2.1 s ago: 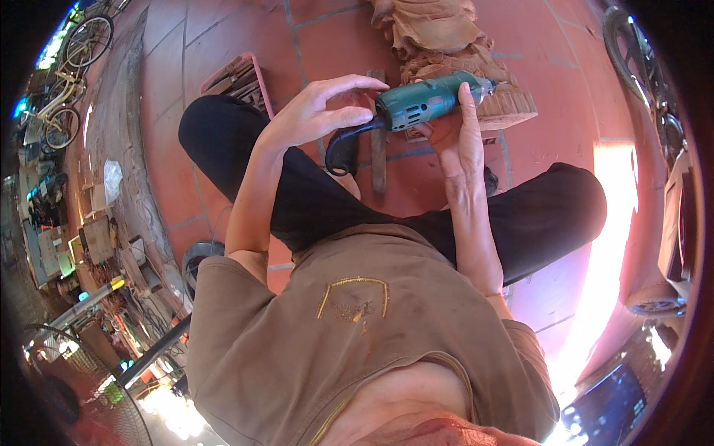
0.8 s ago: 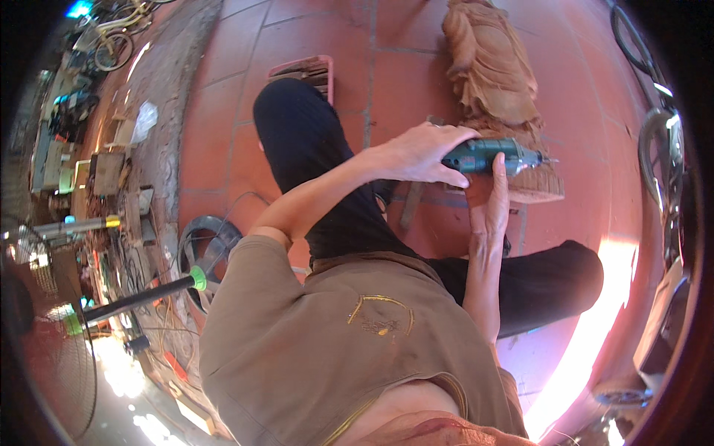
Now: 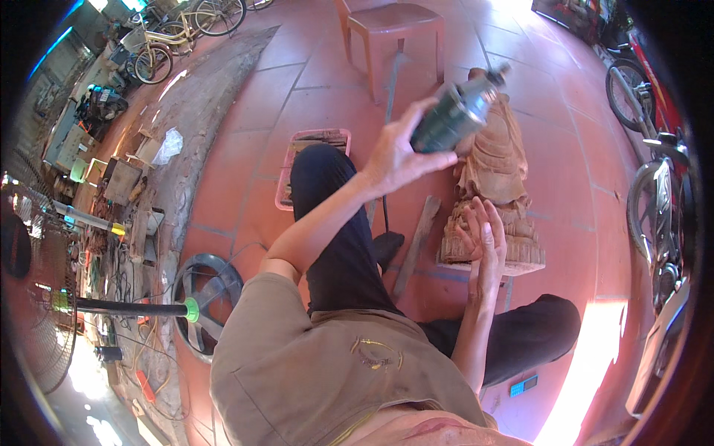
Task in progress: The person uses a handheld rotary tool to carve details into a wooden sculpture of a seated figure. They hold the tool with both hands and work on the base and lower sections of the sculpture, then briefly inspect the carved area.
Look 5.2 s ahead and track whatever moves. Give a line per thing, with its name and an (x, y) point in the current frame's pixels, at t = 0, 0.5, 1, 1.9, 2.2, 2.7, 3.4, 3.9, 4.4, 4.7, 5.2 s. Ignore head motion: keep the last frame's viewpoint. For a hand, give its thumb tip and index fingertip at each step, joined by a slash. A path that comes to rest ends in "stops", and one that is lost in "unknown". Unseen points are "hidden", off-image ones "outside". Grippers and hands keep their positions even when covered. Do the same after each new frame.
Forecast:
green rotary tool: (455, 114) (260, 29) (168, 183) (310, 190) (314, 183) (314, 185) hidden hidden hidden hidden hidden
left hand: (450, 159)/(437, 103) (290, 47)/(258, 32) (184, 202)/(158, 181) (315, 207)/(302, 189) (315, 202)/(303, 184) (313, 201)/(305, 183) (373, 116)/(372, 100) (480, 159)/(495, 157) (462, 165)/(476, 163) (460, 162)/(473, 159) (459, 157)/(472, 154)
right hand: (488, 221)/(487, 201) (495, 221)/(490, 207) (503, 214)/(495, 203) (534, 258)/(529, 248) (531, 259)/(525, 250) (524, 259)/(520, 250) (487, 239)/(484, 229) (563, 280)/(565, 265) (514, 394)/(522, 394) (502, 396)/(514, 394) (505, 398)/(517, 392)

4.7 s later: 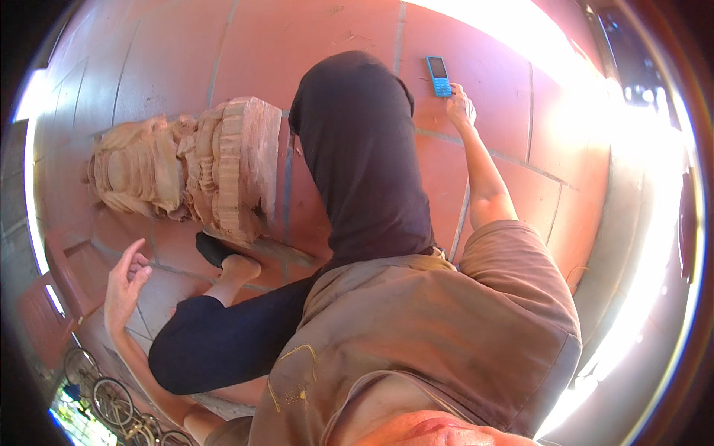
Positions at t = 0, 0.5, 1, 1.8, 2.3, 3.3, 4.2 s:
left hand: (148, 269)/(143, 240) (144, 270)/(139, 242) (143, 266)/(137, 240) (140, 272)/(133, 247) (138, 276)/(131, 250) (139, 267)/(132, 244) (129, 225)/(130, 217)
right hand: (453, 101)/(452, 85) (455, 96)/(450, 80) (454, 91)/(453, 80) (460, 98)/(464, 84) (458, 93)/(462, 82) (446, 38)/(444, 28) (209, 81)/(214, 69)

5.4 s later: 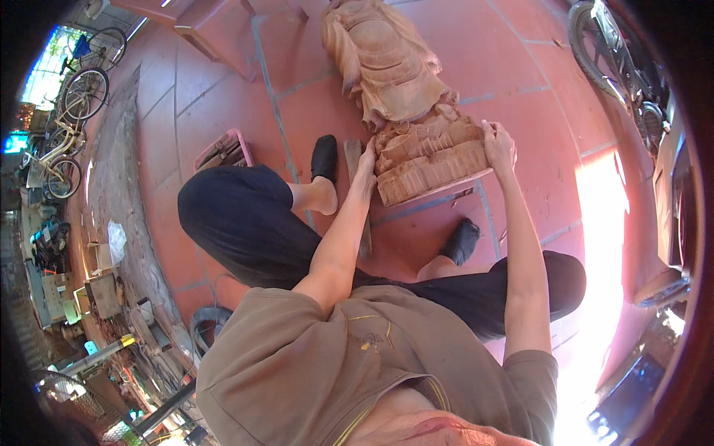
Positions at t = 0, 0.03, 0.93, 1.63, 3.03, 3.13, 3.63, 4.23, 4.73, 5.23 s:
carved wooden figure sculpture: (404, 103) (405, 102) (408, 102) (409, 100) (444, 89) (445, 88) (457, 94) (457, 91) (465, 84) (471, 78)
left hand: (371, 134)/(386, 139) (372, 134)/(386, 138) (372, 133)/(385, 137) (362, 132)/(371, 142) (439, 113)/(418, 122) (443, 114)/(423, 121) (442, 110)/(427, 114) (438, 109)/(425, 121) (469, 114)/(443, 101) (494, 149)/(480, 121)
right hand: (485, 122)/(489, 125) (485, 122)/(490, 126) (488, 132)/(487, 135) (493, 131)/(490, 130) (525, 118)/(516, 122) (529, 116)/(518, 120) (533, 113)/(508, 115) (540, 110)/(513, 107) (555, 114)/(537, 112) (563, 125)/(543, 120)

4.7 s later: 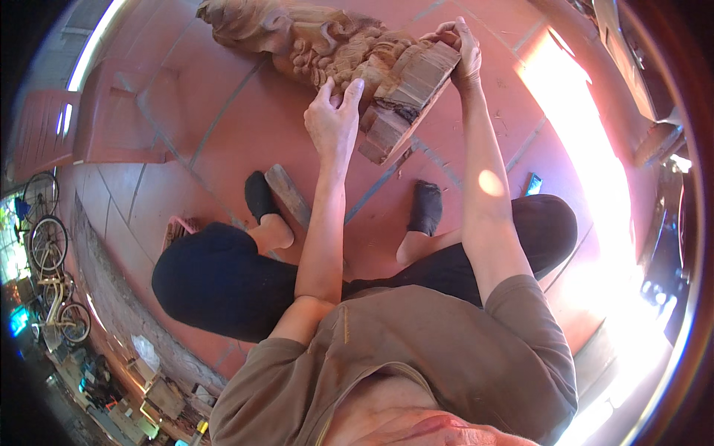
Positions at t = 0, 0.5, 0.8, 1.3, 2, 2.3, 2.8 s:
carved wooden figure sculpture: (335, 54) (346, 38) (350, 36) (350, 34) (350, 39) (356, 40) (365, 37)
left hand: (359, 81)/(329, 80) (409, 101)/(380, 78) (438, 129)/(395, 87) (432, 124)/(400, 91) (442, 115)/(412, 69) (458, 119)/(417, 76) (451, 122)/(402, 85)
right hand: (461, 20)/(441, 29) (479, 26)/(454, 32) (476, 24)/(451, 29) (486, 20)/(458, 25) (471, 49)/(453, 49) (466, 62)/(455, 58) (475, 77)/(461, 72)

